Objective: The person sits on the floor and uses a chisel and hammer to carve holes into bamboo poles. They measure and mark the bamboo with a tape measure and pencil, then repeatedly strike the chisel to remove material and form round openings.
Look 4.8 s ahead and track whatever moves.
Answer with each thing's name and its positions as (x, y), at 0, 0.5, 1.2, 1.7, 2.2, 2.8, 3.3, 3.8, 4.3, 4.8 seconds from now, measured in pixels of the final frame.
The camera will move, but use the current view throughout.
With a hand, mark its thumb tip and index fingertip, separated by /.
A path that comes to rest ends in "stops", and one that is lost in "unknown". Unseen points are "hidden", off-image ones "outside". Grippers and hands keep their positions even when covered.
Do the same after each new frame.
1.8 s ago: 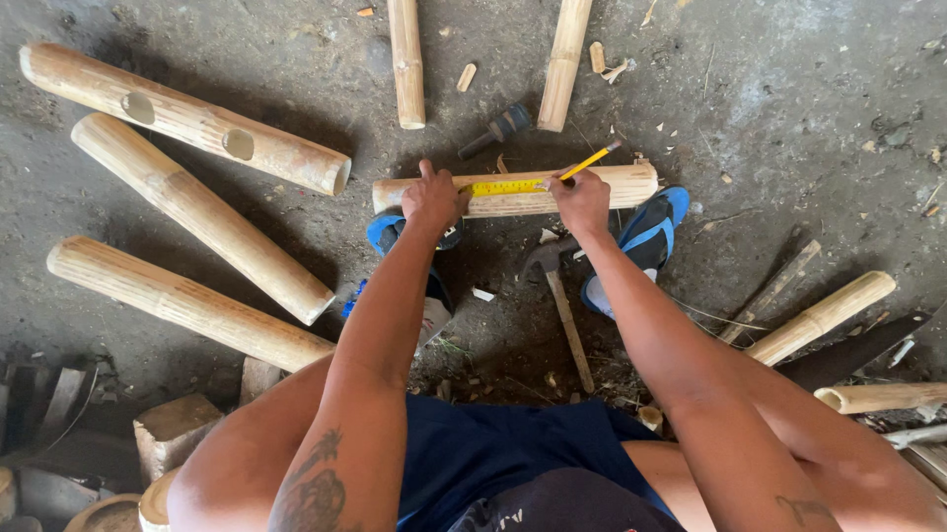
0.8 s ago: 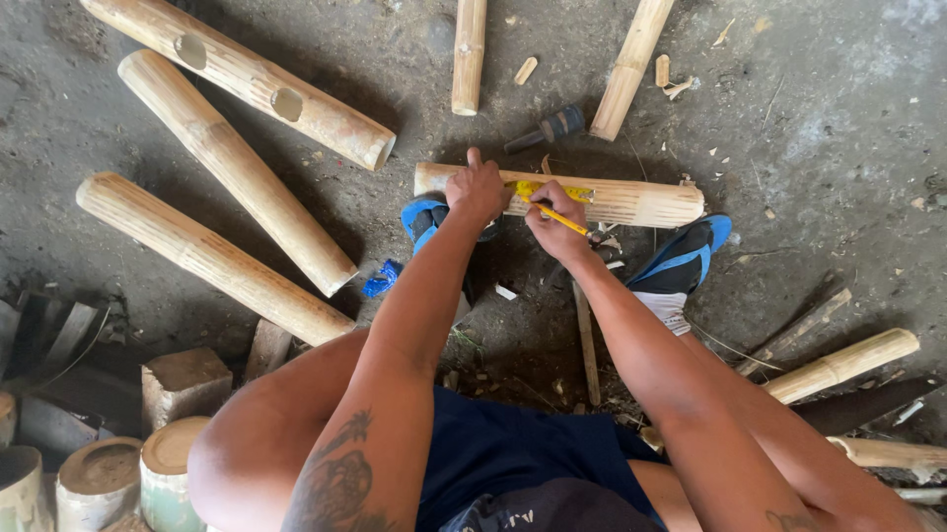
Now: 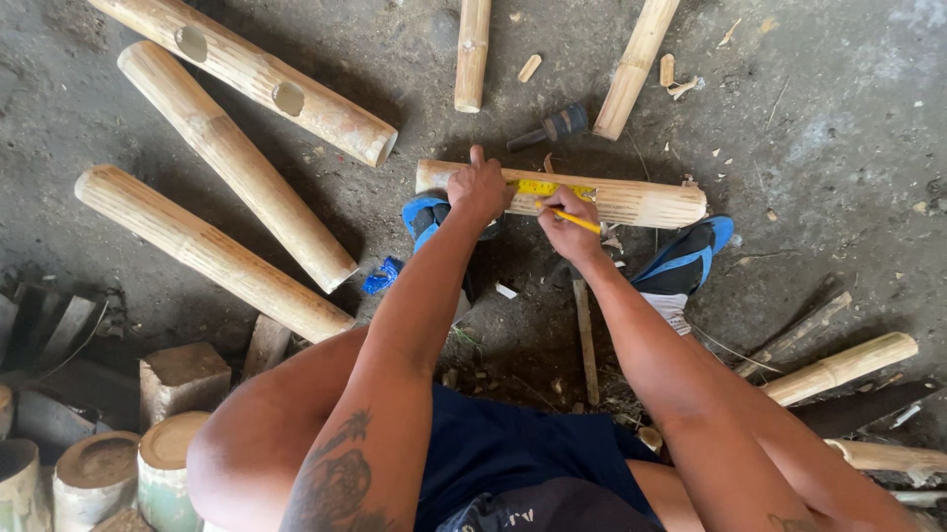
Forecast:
yellow pencil: (576, 220) (584, 204) (583, 208) (594, 225) (609, 207) (600, 164) (585, 238) (571, 245) (565, 253) (560, 250)
tape measure: (491, 225) (495, 219) (503, 253) (496, 316) (497, 303) stops
thick bamboo pole with pencil marks: (561, 195) (561, 195) (562, 200) (567, 214) (574, 207) (582, 205) stops
thin bamboo tube: (472, 52) (472, 52) (472, 52) (472, 52) outside (543, 64) (596, 94) (625, 204) (629, 216) (645, 212)
left hand: (514, 192)/(493, 176) (510, 176)/(491, 170) (503, 208)/(482, 177) (515, 298)/(509, 286) (482, 101)/(456, 73) (535, 131)/(525, 143) (644, 94)/outside (637, 232)/(617, 149) (634, 244)/(626, 175) (645, 241)/(637, 165)
right hand: (544, 204)/(550, 203) (548, 195)/(555, 195) (566, 228)/(575, 181) (590, 245)/(586, 194) (586, 204)/(589, 171) (562, 156)/(558, 149) (555, 227)/(562, 196) (565, 203)/(568, 188) (560, 210)/(566, 186) (559, 212)/(566, 187)

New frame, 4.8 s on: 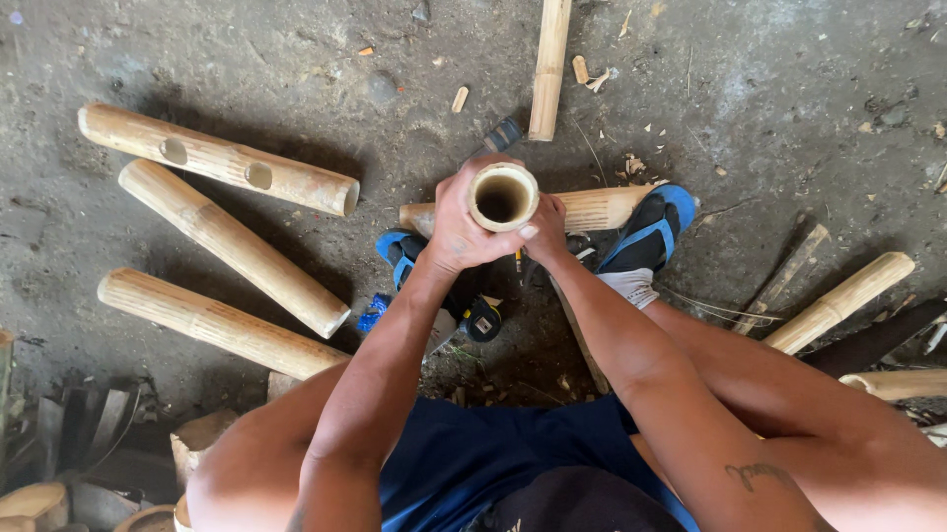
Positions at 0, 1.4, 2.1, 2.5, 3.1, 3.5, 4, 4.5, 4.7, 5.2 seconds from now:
yellow pencil: (518, 260) (503, 287) (501, 264) (484, 229) (459, 177) (448, 169) (475, 232) (498, 287) (509, 294) (509, 294)
thin bamboo tube: (503, 199) (500, 224) (497, 233) (488, 230) (450, 185) (436, 132) (438, 86) (458, 83) (441, 87) (439, 120)
left hand: (535, 227)/(512, 164) (552, 228)/(536, 157) (554, 237)/(539, 162) (555, 233)/(543, 159) (547, 210)/(528, 128) (538, 181)/(516, 105) (518, 129)/(498, 69) (475, 174)/(451, 163) (457, 158)/(428, 143) (497, 332)/(494, 317)
right hand: (508, 226)/(508, 201) (496, 282)/(495, 265) (492, 257)/(496, 256) (524, 237)/(524, 234) (454, 177)/(461, 180) (445, 174)/(453, 173) (490, 184)/(495, 176) (487, 294)/(506, 294) (513, 275)/(528, 270) (550, 297)/(567, 284)

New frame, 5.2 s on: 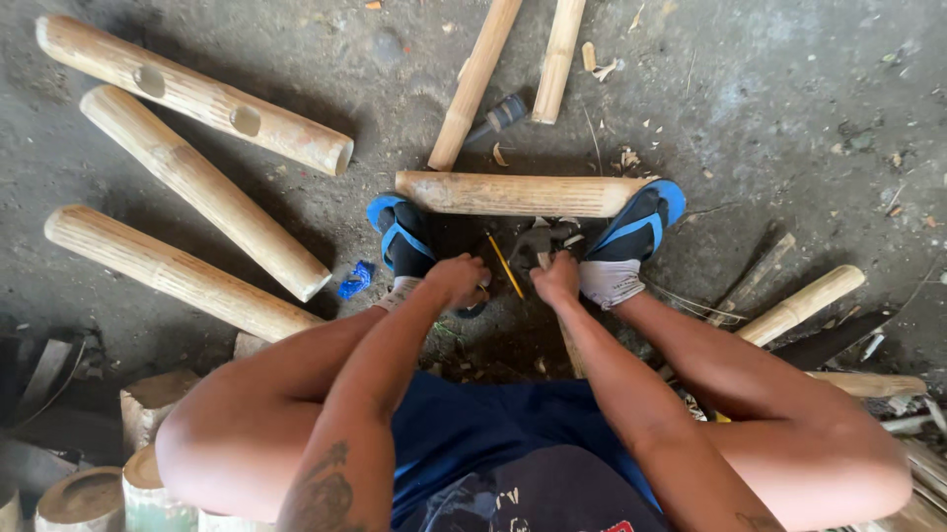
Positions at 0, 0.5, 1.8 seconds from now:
claw hammer with wooden handle: (556, 296) (591, 255) (583, 254)
dark gouge chisel: (500, 117) (500, 117) (444, 155)
left hand: (486, 295)/(484, 280) (501, 190)/(516, 171) (455, 145)/(430, 132)
right hand: (536, 268)/(554, 256) (570, 211)/(580, 206) (562, 227)/(567, 203)

